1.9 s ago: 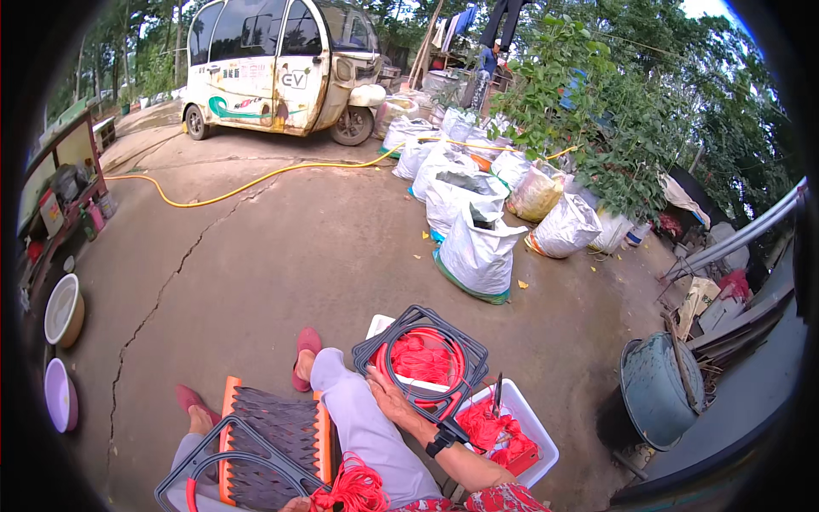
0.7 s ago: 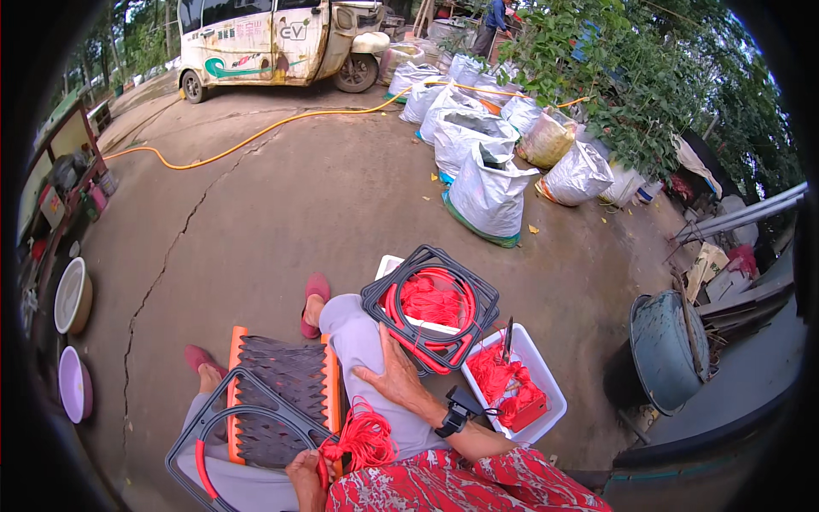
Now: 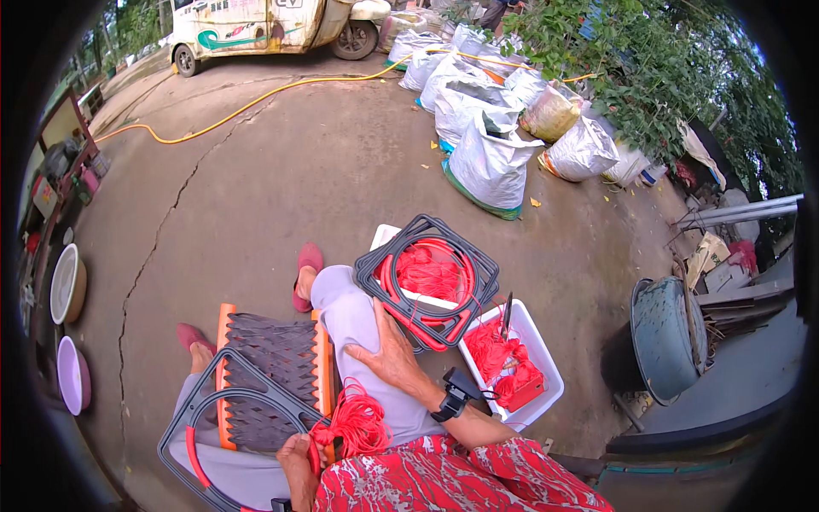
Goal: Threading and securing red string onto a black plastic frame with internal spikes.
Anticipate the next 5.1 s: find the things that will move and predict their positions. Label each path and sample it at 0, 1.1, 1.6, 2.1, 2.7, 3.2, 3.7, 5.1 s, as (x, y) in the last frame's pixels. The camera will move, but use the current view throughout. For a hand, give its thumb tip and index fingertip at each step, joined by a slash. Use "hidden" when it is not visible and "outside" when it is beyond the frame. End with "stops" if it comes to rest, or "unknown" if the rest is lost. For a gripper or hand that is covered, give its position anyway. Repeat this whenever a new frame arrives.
bundle of red string: (354, 424) (354, 415) (381, 390) (441, 352) (343, 411) (334, 398) (306, 391) (303, 392)

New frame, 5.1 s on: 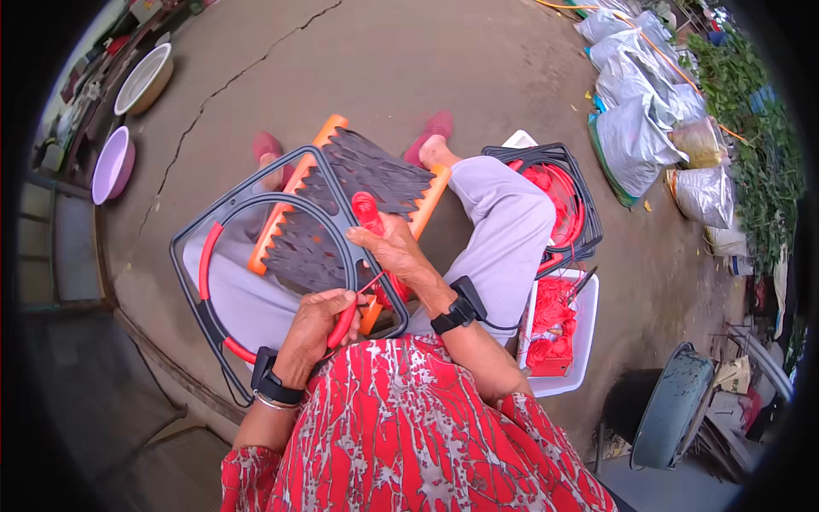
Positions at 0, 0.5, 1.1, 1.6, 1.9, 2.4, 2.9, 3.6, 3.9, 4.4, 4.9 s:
bundle of red string: (376, 242) (378, 245) (430, 259) (431, 290) (398, 305) (402, 305) (407, 303) (410, 285) (394, 302) (408, 301) (369, 290)
left hand: (351, 292)/(362, 304) (337, 280)/(366, 298) (346, 295)/(354, 305) (346, 288)/(353, 297) (346, 291)/(353, 306) (349, 293)/(357, 297) (342, 290)/(347, 303) (346, 290)/(347, 299) (346, 293)/(344, 303) (358, 294)/(357, 304) (361, 289)/(361, 301)
right hand: (351, 232)/(357, 237) (349, 230)/(359, 232) (407, 234)/(417, 225) (416, 286)/(421, 264) (375, 293)/(379, 277) (391, 292)/(402, 291) (394, 291)/(405, 288) (404, 283)/(407, 259) (390, 303)/(391, 280) (406, 296)/(409, 275) (374, 297)/(381, 284)

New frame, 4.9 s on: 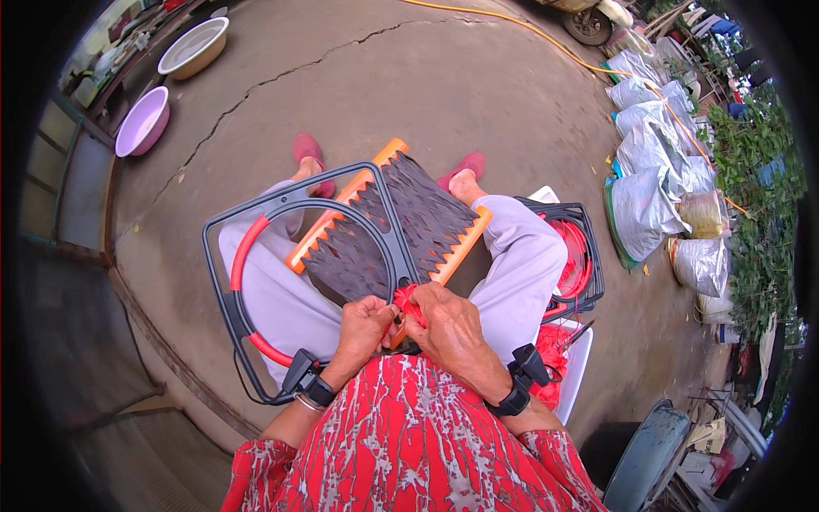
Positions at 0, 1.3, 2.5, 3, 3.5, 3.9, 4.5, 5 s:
black square plastic frame with red-wrapped ring: (315, 282) (314, 277) (345, 265) (318, 270) (300, 278) (298, 274) (298, 275) (318, 288)
bundle of red string: (412, 307) (488, 241) (390, 300) (419, 278) (551, 309) (427, 342) (405, 309) (422, 330)
left hand: (396, 306)/(393, 316) (382, 303)/(378, 313) (383, 300)/(380, 319) (390, 298)/(388, 308) (379, 289)/(379, 302) (381, 278)/(382, 288) (385, 283)/(384, 287) (404, 301)/(398, 310)
right hand: (415, 315)/(425, 303) (498, 244)/(506, 224) (384, 268)/(371, 260) (432, 266)/(430, 253) (565, 292)/(553, 255) (415, 321)/(427, 310) (416, 288)/(418, 274) (377, 286)/(392, 278)

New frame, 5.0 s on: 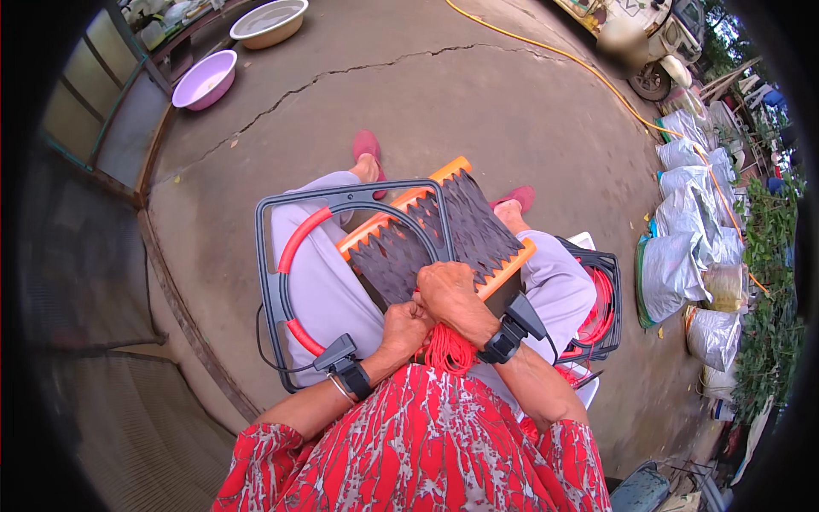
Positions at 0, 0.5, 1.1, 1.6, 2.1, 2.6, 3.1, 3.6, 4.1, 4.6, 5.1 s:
black square plastic frame with red-wrapped ring: (357, 282) (360, 282) (360, 274) (356, 277) (355, 279) (340, 269) (348, 276) (361, 269) (350, 278) (348, 275) (341, 273)
bundle of red string: (449, 343) (434, 250) (639, 378) (475, 354) (459, 346) (420, 295) (429, 314) (429, 308) (607, 352) (494, 332) (439, 325)
left hand: (437, 312)/(431, 319) (439, 312)/(432, 321) (428, 303)/(432, 307) (431, 305)/(431, 313) (437, 312)/(433, 317) (423, 296)/(420, 302) (429, 304)/(421, 309) (435, 312)/(426, 318) (426, 307)/(422, 305) (418, 300)/(421, 309) (422, 295)/(421, 300)
right hand: (416, 292)/(432, 287) (485, 240)/(473, 228) (686, 354)/(674, 347) (470, 320)/(478, 317) (459, 353)/(469, 340) (430, 306)/(437, 294) (435, 300)/(439, 289) (411, 280)/(420, 270) (643, 337)/(630, 315) (506, 323)/(504, 314) (432, 308)/(438, 293)

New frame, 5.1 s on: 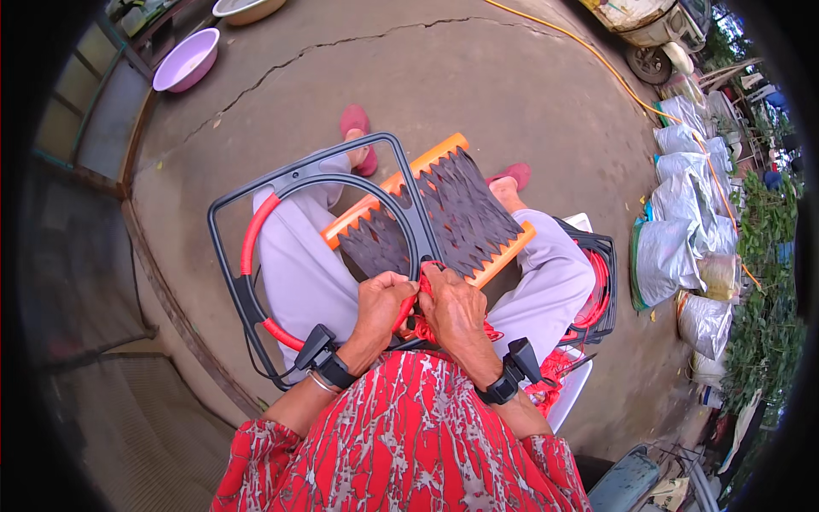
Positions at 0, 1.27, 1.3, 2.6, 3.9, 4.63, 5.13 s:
black square plastic frame with red-wrapped ring: (328, 260) (346, 268) (345, 268) (342, 264) (341, 269) (341, 260) (330, 260)
bundle of red string: (433, 314) (393, 261) (391, 260) (473, 338) (424, 309) (586, 357) (460, 332)
left hand: (414, 282)/(414, 288) (425, 298)/(420, 301) (424, 299)/(419, 301) (422, 287)/(421, 302) (412, 297)/(410, 303) (421, 281)/(422, 295) (409, 279)/(415, 287)
right hand: (425, 296)/(431, 280) (394, 269)/(408, 258) (391, 270)/(405, 257) (472, 342)/(480, 319) (404, 278)/(418, 266) (604, 330)/(606, 324) (454, 314)/(463, 311)

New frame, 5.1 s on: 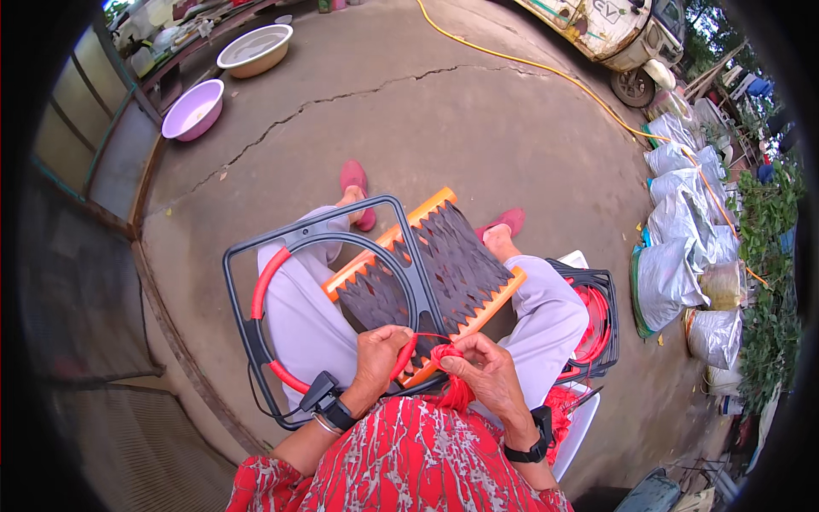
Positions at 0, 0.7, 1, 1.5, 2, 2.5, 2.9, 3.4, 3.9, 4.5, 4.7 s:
black square plastic frame with red-wrapped ring: (333, 312) (329, 316) (326, 316) (335, 319) (345, 320) stops
bundle of red string: (454, 376) (426, 352) (421, 336) (429, 366) (413, 348) (398, 318) (442, 286) (524, 383) (528, 379) (539, 342) (533, 363)
left hand: (407, 329)/(413, 336) (408, 329)/(413, 337) (406, 328)/(410, 334) (412, 336)/(414, 350) (418, 342)/(417, 354) (419, 346)/(419, 354) (423, 348)/(421, 355) (415, 329)/(424, 336) (420, 341)/(426, 352) (424, 346)/(425, 358) (425, 347)/(426, 361)
right hand: (447, 359)/(457, 356) (433, 367)/(435, 342) (416, 341)/(417, 321) (399, 320)/(406, 309) (391, 317)/(406, 307) (390, 307)/(401, 296) (485, 263)/(463, 258) (544, 353)/(530, 352) (550, 349)/(540, 342) (565, 337)/(558, 324) (570, 335)/(548, 329)

